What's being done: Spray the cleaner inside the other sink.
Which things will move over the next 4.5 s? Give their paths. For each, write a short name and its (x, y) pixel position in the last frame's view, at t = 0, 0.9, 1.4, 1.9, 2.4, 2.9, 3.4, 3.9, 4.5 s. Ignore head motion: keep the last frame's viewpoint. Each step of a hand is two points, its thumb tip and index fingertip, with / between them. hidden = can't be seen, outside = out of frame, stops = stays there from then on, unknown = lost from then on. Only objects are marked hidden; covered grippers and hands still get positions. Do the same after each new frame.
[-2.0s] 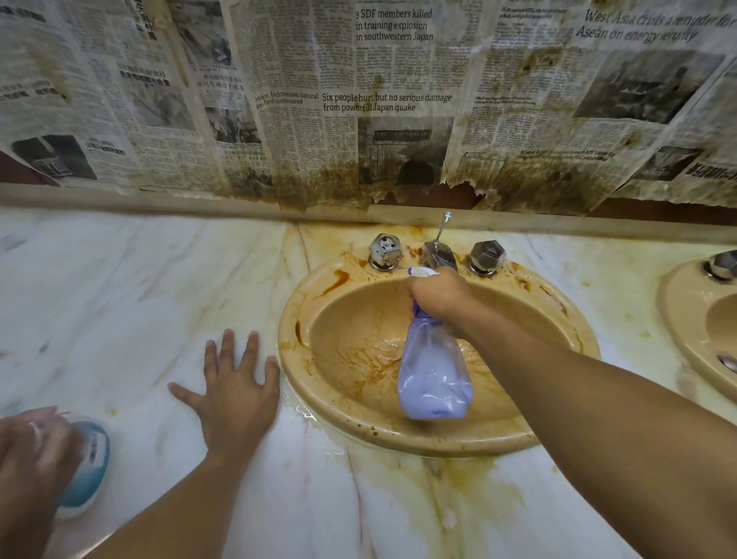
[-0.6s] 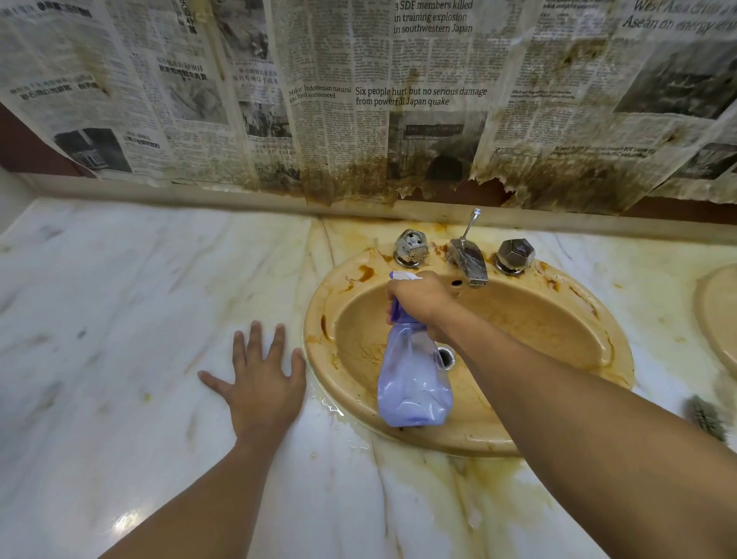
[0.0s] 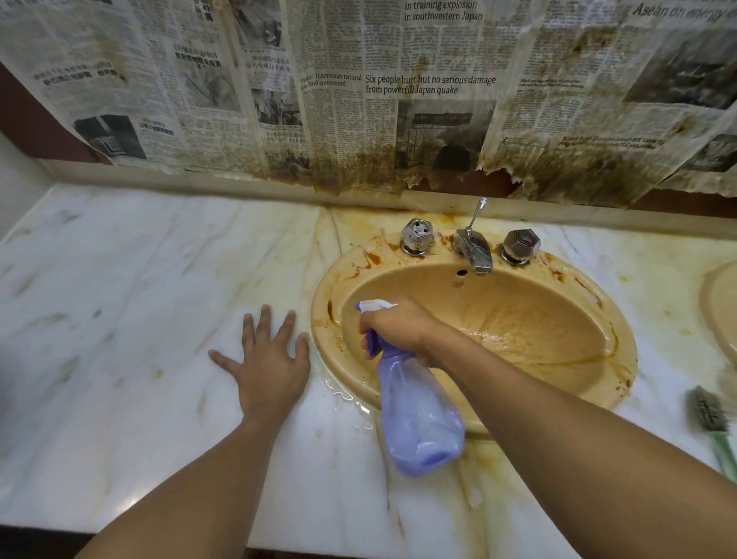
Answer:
purple spray bottle: (416, 407) (406, 491) (383, 482) outside outside outside outside outside outside
left hand: (299, 335)/(290, 314) (325, 396)/(313, 360) (326, 394)/(314, 359) (332, 413)/(324, 377) (353, 434)/(327, 389) (364, 452)/(334, 406) (362, 447)/(333, 407) (396, 449)/(360, 412) (398, 450)/(361, 414)
right hand: (365, 331)/(366, 334) (374, 396)/(368, 394) (370, 386)/(364, 362) (409, 451)/(406, 466) (495, 530)/(486, 541) (495, 540)/(484, 551) (572, 525)/(558, 533) (636, 534)/(623, 539) (711, 527)/(685, 520)

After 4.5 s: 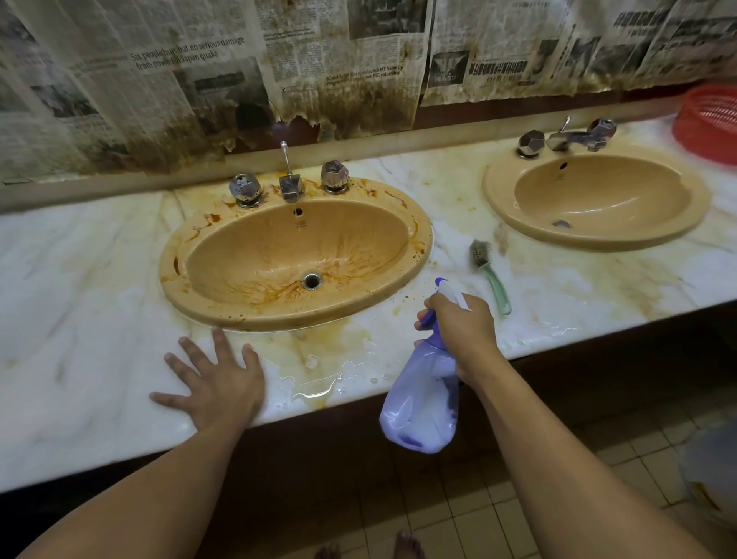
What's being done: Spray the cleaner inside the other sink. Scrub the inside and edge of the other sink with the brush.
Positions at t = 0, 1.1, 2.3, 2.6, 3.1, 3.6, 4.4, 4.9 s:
purple spray bottle: (424, 390) (434, 327) (464, 313) (535, 318) (551, 284) (566, 279) stops
green scrub brush: (491, 275) (491, 275) (491, 275) (491, 275) (491, 275) (491, 275) (464, 261) (348, 240)
left hand: (245, 350)/(214, 337) (244, 349)/(213, 335) (243, 346)/(214, 333) (269, 363)/(265, 348) (444, 343)/(437, 308) (447, 343)/(439, 308) (278, 328)/(273, 305) (174, 276)/(164, 262)
right hand: (433, 304)/(424, 309) (440, 255)/(436, 259) (447, 242)/(447, 246) (548, 242)/(548, 242) (574, 235)/(589, 225) (554, 291)/(615, 258) (474, 282)/(486, 280) (350, 235)/(359, 236)

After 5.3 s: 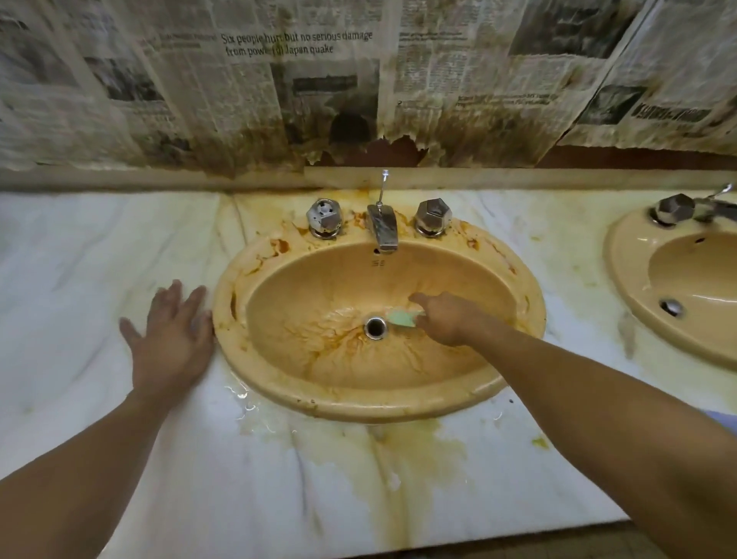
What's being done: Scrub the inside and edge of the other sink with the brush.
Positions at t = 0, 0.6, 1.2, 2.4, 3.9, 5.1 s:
green scrub brush: (410, 318) (397, 326) (435, 333) (388, 335) (394, 342) (363, 349)
right hand: (415, 312)/(413, 298) (408, 323)/(408, 326) (440, 327)/(436, 327) (396, 329)/(388, 328) (403, 340)/(393, 336) (372, 345)/(361, 344)

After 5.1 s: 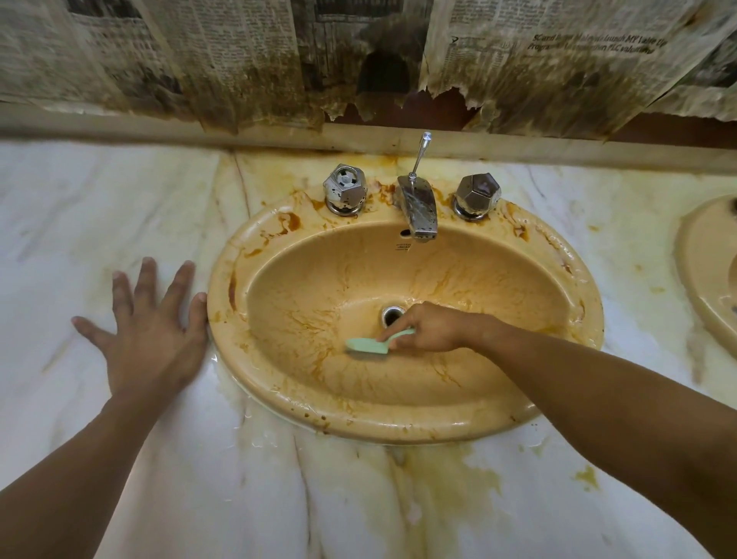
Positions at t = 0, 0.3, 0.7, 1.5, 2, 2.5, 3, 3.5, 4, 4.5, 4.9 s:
green scrub brush: (380, 345) (363, 310) (374, 312) (429, 334) (439, 273) (432, 283) (452, 262) (458, 291) (463, 332) (431, 376) (486, 372)
right hand: (392, 343)/(379, 339) (376, 314)/(365, 303) (385, 317)/(375, 308) (439, 334)/(427, 326) (465, 274)/(444, 255) (452, 287)/(434, 268) (474, 265)/(456, 245) (476, 295)/(460, 282) (470, 334)/(461, 328) (446, 367)/(441, 374) (495, 367)/(490, 371)

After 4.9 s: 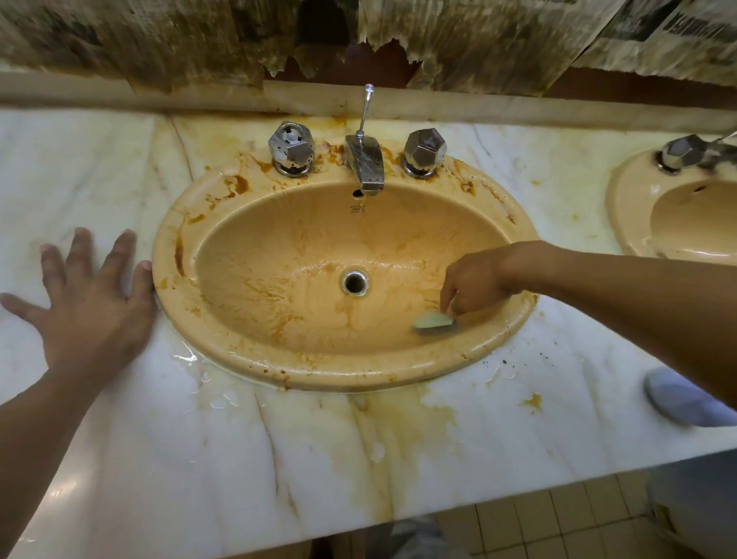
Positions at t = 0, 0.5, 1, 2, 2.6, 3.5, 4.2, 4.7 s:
green scrub brush: (441, 319) (402, 331) (441, 320) (428, 328) (446, 308) (441, 262) (473, 274) (462, 306)
left hand: (141, 262)/(120, 236) (142, 262)/(119, 234) (142, 262)/(119, 235) (137, 260)/(119, 233) (138, 264)/(134, 234) stops
right hand: (449, 313)/(445, 319) (419, 320)/(411, 328) (453, 312)/(440, 316) (441, 315)/(434, 321) (458, 299)/(446, 300) (452, 262)/(443, 250) (477, 275)/(476, 273) (468, 301)/(468, 297)

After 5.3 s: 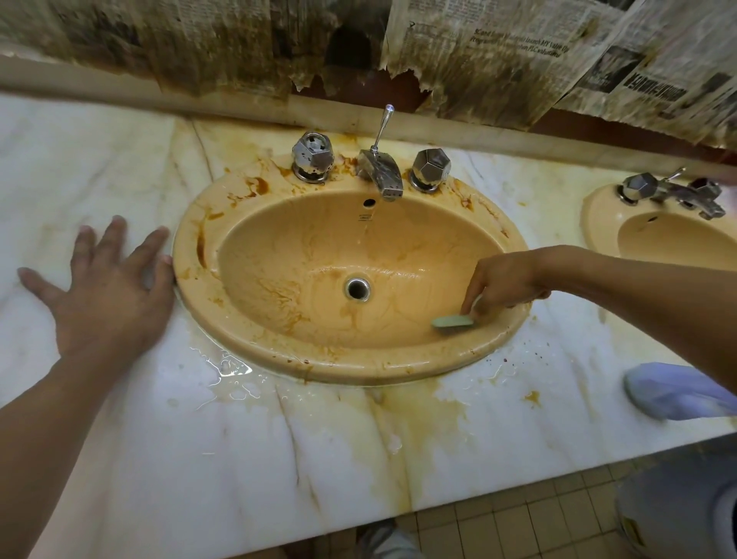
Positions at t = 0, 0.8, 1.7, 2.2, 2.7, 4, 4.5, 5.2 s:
green scrub brush: (462, 320) (487, 254) (479, 258) (474, 271) (481, 284) (447, 264) (417, 252) (413, 273)
right hand: (476, 318)/(466, 320) (499, 251)/(486, 247) (488, 253)/(474, 250) (484, 264)/(473, 261) (485, 274)/(494, 276) (454, 260)/(465, 261) (427, 253)/(422, 245) (417, 269)/(411, 261)

